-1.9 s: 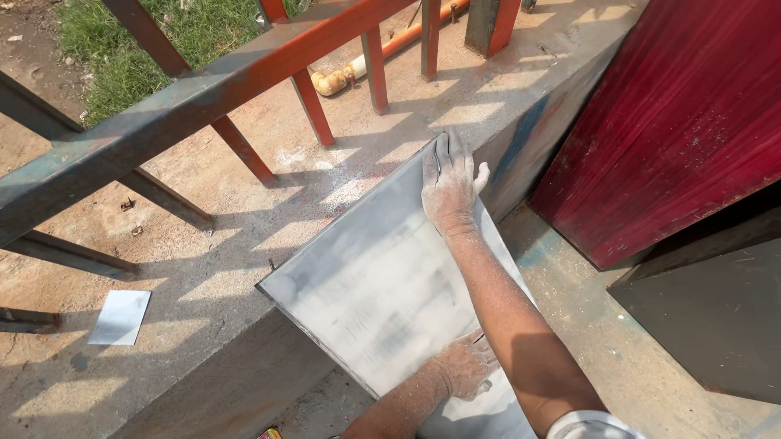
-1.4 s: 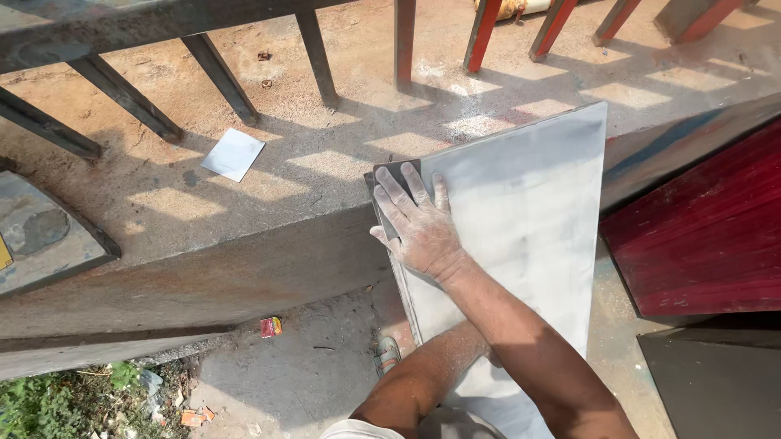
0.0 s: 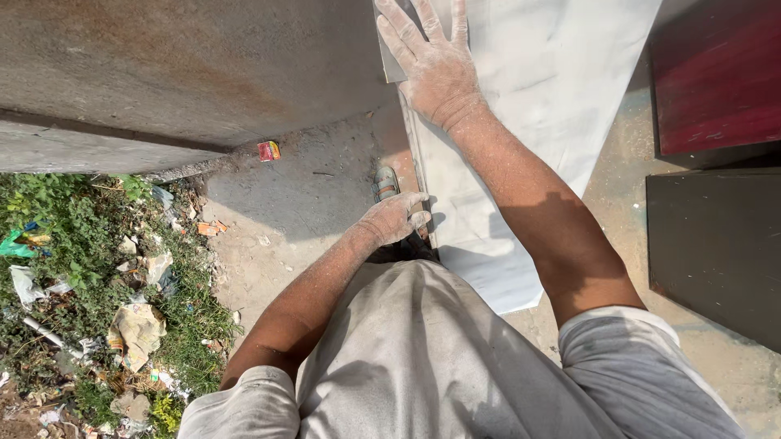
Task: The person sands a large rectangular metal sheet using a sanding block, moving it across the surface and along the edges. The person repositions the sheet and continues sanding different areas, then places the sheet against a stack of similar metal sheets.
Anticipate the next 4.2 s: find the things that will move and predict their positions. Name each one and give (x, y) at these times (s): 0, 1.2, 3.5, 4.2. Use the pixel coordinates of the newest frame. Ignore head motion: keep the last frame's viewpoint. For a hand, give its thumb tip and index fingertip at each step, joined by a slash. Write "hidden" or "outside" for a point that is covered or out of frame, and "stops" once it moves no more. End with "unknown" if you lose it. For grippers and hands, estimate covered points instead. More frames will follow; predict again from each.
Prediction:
large grey metal door panel: (531, 122) (531, 122) (535, 118) outside
dark sandpaper piece: (397, 55) outside hidden hidden
left hand: (408, 222)/(406, 203) (300, 120)/(308, 117) (491, 77)/(514, 83) outside
right hand: (421, 107)/(399, 67) outside unknown

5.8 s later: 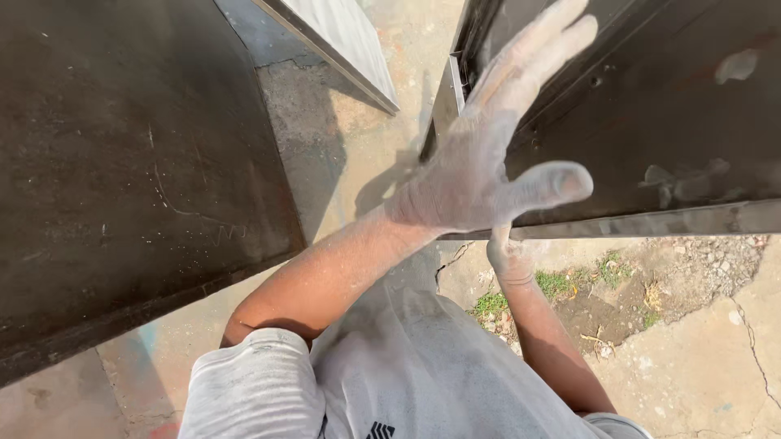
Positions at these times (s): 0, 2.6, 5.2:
large grey metal door panel: (647, 116) outside hidden
left hand: (574, 186)/(554, 57) outside unknown
right hand: (487, 214)/(518, 195) outside outside

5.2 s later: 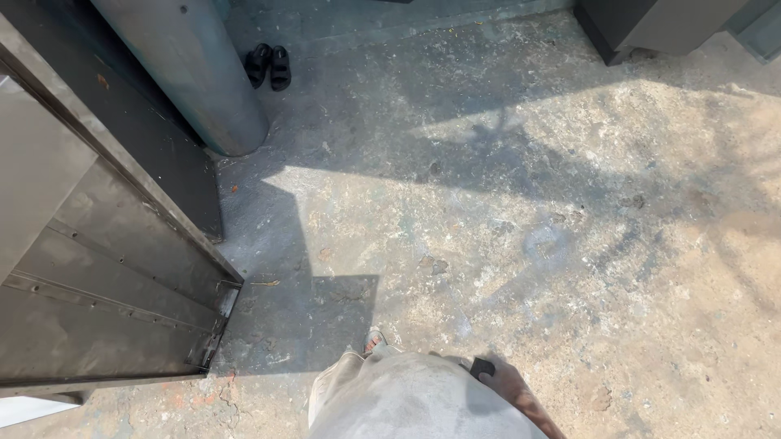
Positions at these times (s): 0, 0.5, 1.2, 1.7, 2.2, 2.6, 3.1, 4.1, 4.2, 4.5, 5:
large grey metal door panel: hidden hidden (304, 265) (333, 312) (380, 231) (332, 300) (315, 308) (288, 327) (310, 302) (327, 274) (321, 295)
small flat metal scraper: (482, 368) (470, 304) (429, 79) (388, 164) (369, 365) (411, 156) (487, 52) (499, 175) (481, 199) (475, 180) (504, 188)
right hand: (471, 378)/(470, 357) (496, 306)/(484, 288) (429, 117)/(443, 53) (390, 214)/(430, 100) (442, 269)/(507, 181) (439, 175)/(468, 121) (487, 127)/(510, 78) (492, 168)/(500, 134) (482, 198)/(480, 168) (487, 210)/(495, 156) (517, 200)/(510, 171)

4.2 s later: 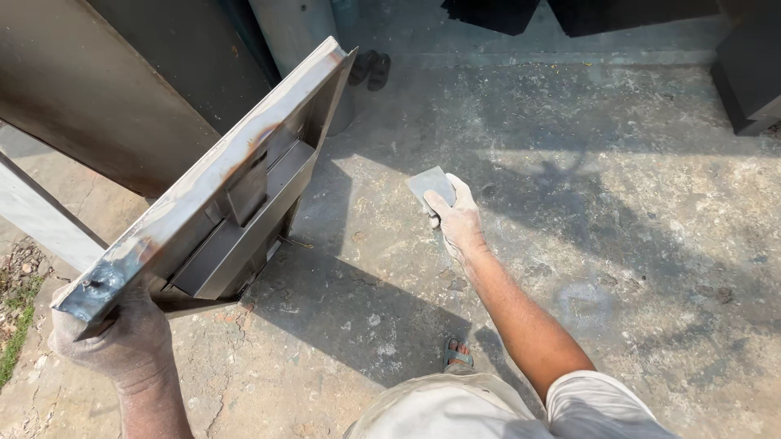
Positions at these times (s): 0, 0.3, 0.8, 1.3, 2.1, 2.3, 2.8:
large grey metal door panel: (238, 201) (249, 180) (232, 187) (251, 178) (247, 179) (249, 204) (251, 222)
small flat metal scraper: (432, 190) (399, 156) (434, 175) (422, 180) (306, 149) (218, 152) (243, 172)
left hand: (136, 276)/(122, 275) (146, 251)/(126, 251) (136, 239)/(115, 249) (158, 233)/(137, 241) (180, 235)/(163, 243) (181, 231)/(163, 243) (215, 222)/(200, 216)
right hand: (426, 185)/(443, 165) (402, 183)/(425, 143) (436, 186)/(449, 165) (426, 189)/(431, 164) (301, 183)/(329, 112) (225, 174)/(237, 93) (253, 177)/(257, 109)

